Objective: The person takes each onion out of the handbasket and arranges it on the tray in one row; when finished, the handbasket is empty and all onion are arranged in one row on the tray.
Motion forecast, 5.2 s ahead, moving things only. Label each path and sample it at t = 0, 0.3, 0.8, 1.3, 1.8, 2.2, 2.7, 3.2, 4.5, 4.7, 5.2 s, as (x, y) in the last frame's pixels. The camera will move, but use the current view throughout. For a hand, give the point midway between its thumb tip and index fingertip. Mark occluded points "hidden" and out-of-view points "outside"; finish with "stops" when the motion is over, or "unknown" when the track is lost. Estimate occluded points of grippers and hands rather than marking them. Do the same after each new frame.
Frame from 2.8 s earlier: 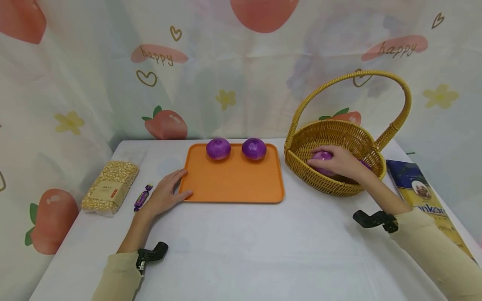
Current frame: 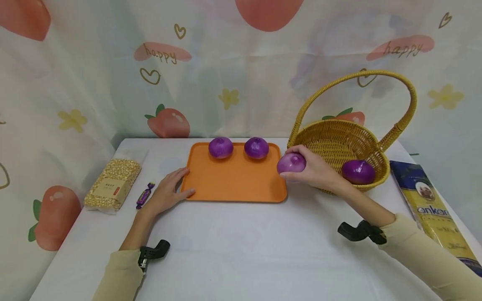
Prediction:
light purple onion: (291, 166) (286, 167) (278, 168) (270, 165) (261, 163) (257, 162) (251, 165) (245, 165) (232, 168) (228, 168) (222, 170)
right hand: (292, 164) (286, 165) (277, 164) (269, 160) (262, 159) (256, 158) (249, 160) (243, 160) (230, 163) (228, 162) (223, 165)

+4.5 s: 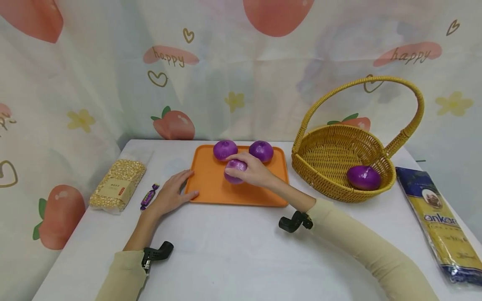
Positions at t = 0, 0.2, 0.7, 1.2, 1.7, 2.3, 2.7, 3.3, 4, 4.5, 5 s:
light purple onion: (236, 171) (233, 170) (227, 172) stops
right hand: (234, 165) (232, 164) (228, 167) (227, 170) stops

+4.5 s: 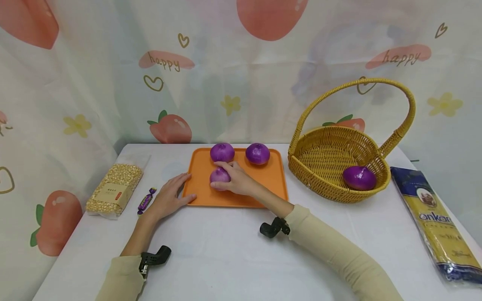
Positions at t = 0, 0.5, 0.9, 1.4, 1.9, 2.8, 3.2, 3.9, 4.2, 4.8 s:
right hand: (222, 173) (224, 174) (231, 171) (236, 167) (243, 159) (248, 161) (252, 166) (274, 166) (284, 167) (308, 176)

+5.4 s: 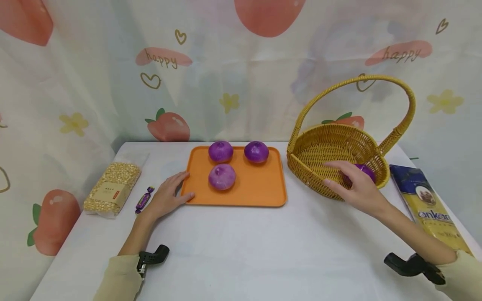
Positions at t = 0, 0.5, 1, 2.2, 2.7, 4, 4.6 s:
dark purple onion: (360, 175) (356, 175) (353, 175) (347, 174) (343, 173) (340, 173) (343, 167)
right hand: (333, 173) (356, 163) (352, 165) (344, 171) (339, 170) (337, 169) (341, 163)

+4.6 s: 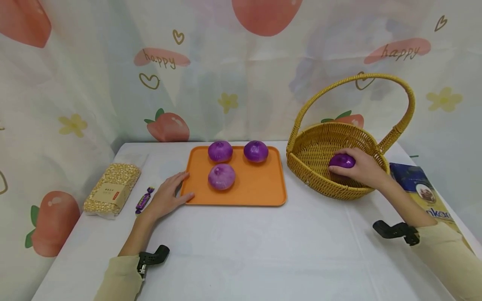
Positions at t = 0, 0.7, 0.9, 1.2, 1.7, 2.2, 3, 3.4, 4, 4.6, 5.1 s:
dark purple onion: (343, 166) (345, 163) (347, 161) (347, 158) (348, 157) (344, 160) (333, 161) (325, 164) (299, 170) (285, 173) (268, 174)
right hand: (341, 162) (344, 157) (347, 154) (348, 150) (348, 148) (344, 150) (334, 153) (326, 156) (298, 162) (283, 166) (266, 168)

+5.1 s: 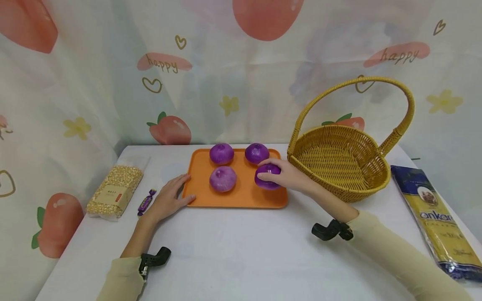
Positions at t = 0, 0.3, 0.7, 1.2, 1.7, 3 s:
dark purple onion: (269, 176) (264, 178) (260, 179) stops
right hand: (267, 171) (263, 172) (258, 174) (256, 176) (256, 177) (265, 171)

